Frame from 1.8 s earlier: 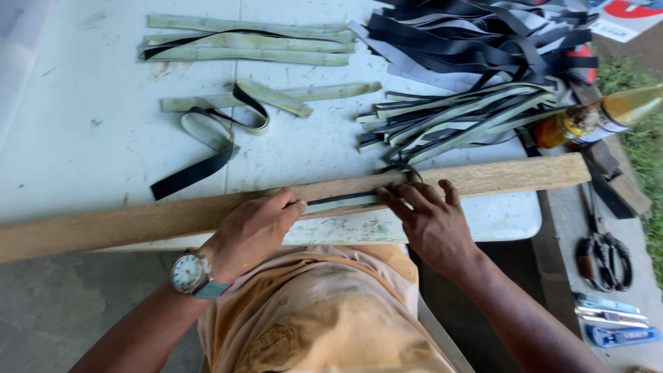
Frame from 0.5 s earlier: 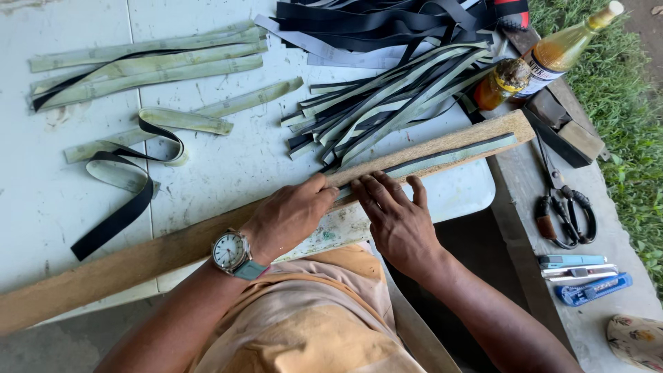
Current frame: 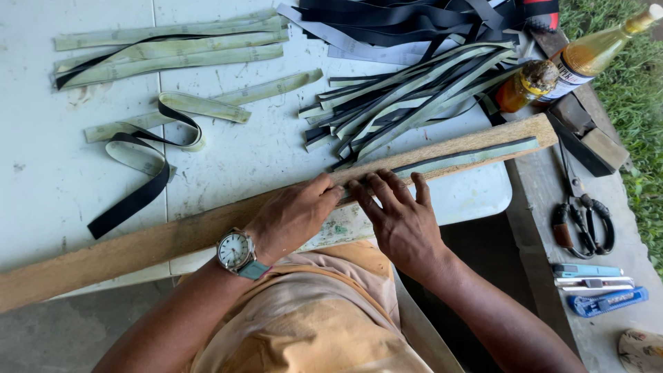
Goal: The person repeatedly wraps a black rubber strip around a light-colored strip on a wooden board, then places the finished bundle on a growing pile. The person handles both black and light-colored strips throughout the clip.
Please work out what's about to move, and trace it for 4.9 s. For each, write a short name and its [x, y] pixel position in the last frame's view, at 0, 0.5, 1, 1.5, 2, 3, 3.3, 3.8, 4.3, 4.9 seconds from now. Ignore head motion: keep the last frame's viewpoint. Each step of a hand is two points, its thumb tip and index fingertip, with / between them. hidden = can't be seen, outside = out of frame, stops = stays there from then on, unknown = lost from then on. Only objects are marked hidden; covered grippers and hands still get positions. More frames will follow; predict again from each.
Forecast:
green and black strip: [435, 164] [431, 167] [428, 164] [421, 159] [408, 168] [397, 168] [379, 170] [262, 163] hidden hidden
green and black strip: [145, 164] [145, 164] [145, 164] [145, 164] [145, 164] [145, 164] [145, 164] [145, 164] [145, 164] [128, 188]
left hand: [325, 208]/[336, 197] [312, 212]/[322, 196] [303, 215]/[312, 201] [301, 231]/[299, 200] [306, 229]/[303, 200] [290, 223]/[291, 212] [263, 195]/[260, 188] [116, 196]/[107, 185] [175, 197]/[161, 190] [153, 214]/[139, 210]
right hand: [375, 218]/[355, 183] [369, 221]/[341, 185] [358, 223]/[324, 192] [345, 221]/[315, 187] [419, 203]/[402, 158] [518, 148]/[519, 143] [501, 99]/[502, 84] [381, 144]/[365, 129] [530, 72]/[518, 12] [270, 184]/[265, 166]

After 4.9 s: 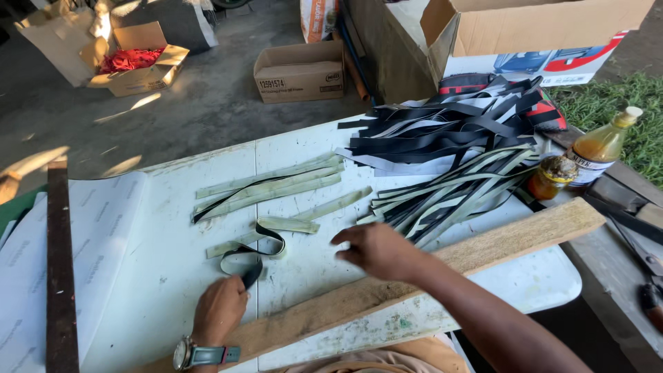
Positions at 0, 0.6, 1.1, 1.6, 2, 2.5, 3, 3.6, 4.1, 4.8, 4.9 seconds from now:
green and black strip: [240, 265] [304, 249] [282, 264] [357, 257] [348, 249] [351, 258] [357, 254] [363, 247] [349, 254] [333, 262] [331, 264]
left hand: [250, 291]/[240, 289] [290, 240]/[294, 228] [249, 226]/[237, 217] [278, 299]/[275, 286] [270, 302]/[264, 287] [412, 247]/[409, 233] [435, 242]/[442, 232] [432, 250]/[439, 243] [421, 250]/[429, 243] [408, 257]/[411, 256] [409, 257]/[413, 255]
right hand: [335, 256]/[331, 243] [303, 280]/[298, 253] [368, 329]/[361, 320] [455, 241]/[456, 226] [456, 222]/[454, 209] [458, 229]/[458, 222] [460, 243]/[462, 218] [462, 253]/[458, 225] [461, 265]/[444, 237] [452, 274]/[436, 241] [452, 276]/[432, 241]

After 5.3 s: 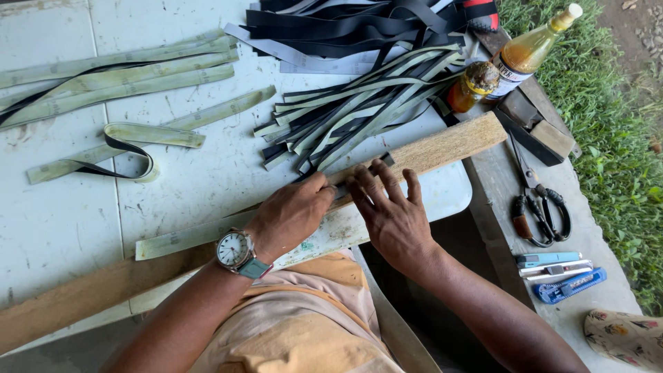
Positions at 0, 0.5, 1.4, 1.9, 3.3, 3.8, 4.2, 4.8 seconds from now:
green and black strip: [226, 227] [223, 227] [299, 207] [293, 215] [312, 205] [330, 202] [345, 191] [334, 197]
left hand: [320, 202]/[326, 199] [308, 208]/[312, 203] [279, 223]/[291, 209] [271, 227]/[282, 216] [245, 234]/[260, 219] [271, 220]/[284, 204] [320, 200]/[326, 198] [313, 210]/[321, 201]
right hand: [368, 210]/[352, 179] [362, 217]/[335, 185] [413, 199]/[384, 161] [339, 229]/[310, 193] [402, 191]/[390, 181] [441, 170]/[431, 164] [369, 218]/[362, 182] [365, 223]/[345, 184]

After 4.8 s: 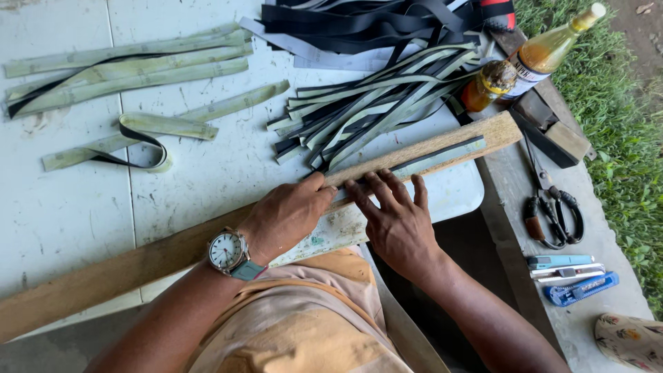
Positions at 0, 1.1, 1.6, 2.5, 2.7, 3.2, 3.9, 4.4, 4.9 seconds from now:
green and black strip: [342, 193] [380, 178] [380, 181] [389, 178] [389, 177] [388, 177] [353, 177] [353, 196] [402, 117]
left hand: [321, 205]/[328, 196] [297, 215]/[302, 209] [283, 218]/[293, 207] [263, 237]/[273, 219] [254, 248]/[263, 226] [271, 248]/[269, 218] [256, 253]/[251, 221] [244, 237]/[245, 228] [178, 228]/[170, 222]
right hand: [372, 220]/[353, 181] [351, 225]/[324, 191] [343, 224]/[315, 193] [320, 231]/[282, 207] [315, 238]/[282, 207] [340, 228]/[308, 196] [452, 182]/[438, 146] [487, 139]/[483, 138] [506, 53]/[487, 34]

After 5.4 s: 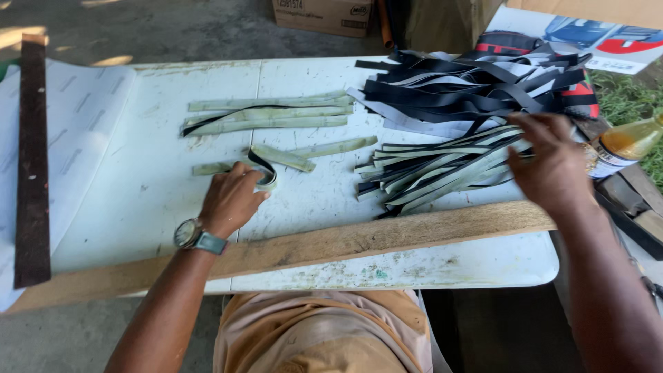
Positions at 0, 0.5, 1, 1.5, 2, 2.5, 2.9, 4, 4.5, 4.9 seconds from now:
green and black strip: [259, 157] [269, 157] [307, 159] [322, 149] [349, 152] [466, 151] [445, 209] [372, 220] [347, 229] [351, 224]
green and black strip: [275, 155] [261, 159] [238, 178] [231, 171] [281, 170] [230, 200] stops
left hand: [264, 192]/[258, 178] [306, 168]/[308, 168] [310, 165]/[308, 154] [318, 156]/[304, 138] [265, 170]/[268, 161] [169, 169]/[145, 149] [436, 225]/[447, 231] [346, 232]/[349, 217] [436, 217]/[444, 207] [428, 219]/[445, 215]
right hand: [510, 148]/[513, 117] [343, 176]/[347, 164] [319, 161]/[318, 149] [335, 144]/[330, 143] [397, 135]/[394, 138] [546, 157]/[549, 127] [489, 213]/[471, 214] [459, 210]/[455, 197] [473, 215]/[474, 196] [470, 229]/[477, 202]

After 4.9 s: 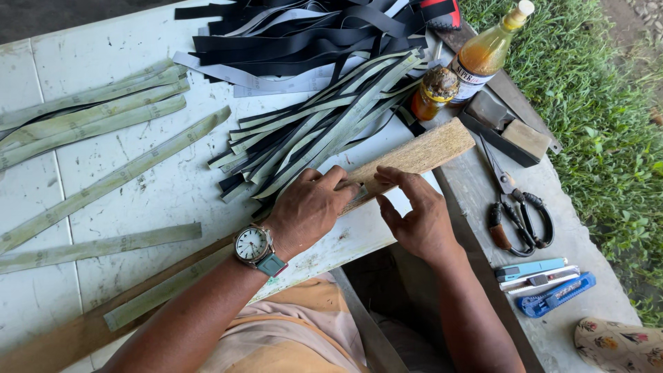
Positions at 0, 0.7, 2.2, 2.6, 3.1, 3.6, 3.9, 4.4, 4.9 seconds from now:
green and black strip: [220, 259] [212, 263] [188, 278] [218, 262] [211, 262] [273, 237] [269, 239] [282, 234] [332, 217]
left hand: [336, 200]/[354, 189] [332, 203]/[332, 203] [297, 227]/[300, 226] [288, 237]/[289, 235] [273, 247]/[279, 239] [255, 257]/[264, 246] [246, 264]/[256, 247] [239, 265]/[249, 245] [314, 227]/[322, 215]
right hand: [381, 201]/[382, 171] [374, 217]/[355, 182] [350, 236]/[323, 203] [341, 239]/[313, 210] [331, 244]/[301, 214] [323, 251]/[284, 228] [321, 250]/[282, 224] [402, 198]/[400, 193] [446, 172]/[451, 141]

